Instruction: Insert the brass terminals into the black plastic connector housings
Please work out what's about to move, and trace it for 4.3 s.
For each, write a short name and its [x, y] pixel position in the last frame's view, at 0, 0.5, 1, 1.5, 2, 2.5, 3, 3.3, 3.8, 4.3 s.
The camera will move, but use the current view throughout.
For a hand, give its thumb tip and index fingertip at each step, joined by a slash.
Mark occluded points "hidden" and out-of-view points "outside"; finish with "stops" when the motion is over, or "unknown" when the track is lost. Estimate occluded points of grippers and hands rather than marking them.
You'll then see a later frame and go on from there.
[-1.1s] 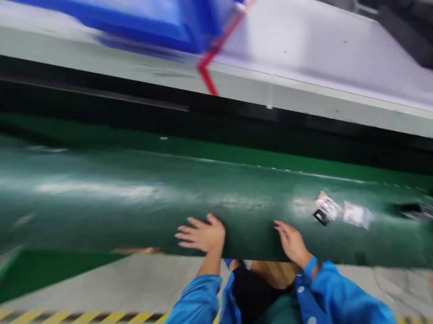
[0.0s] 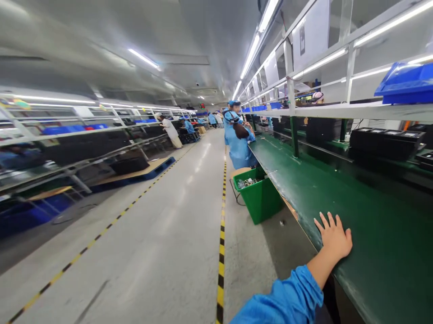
left hand: [352, 229]/[337, 214] [354, 231]/[342, 217] [421, 267]/[424, 254] outside outside outside outside outside outside outside

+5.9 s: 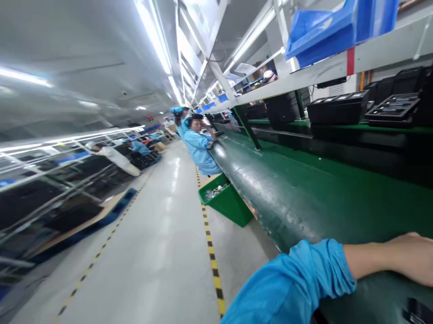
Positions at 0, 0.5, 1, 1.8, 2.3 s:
black plastic connector housings: [419, 312] [421, 285] [394, 232] stops

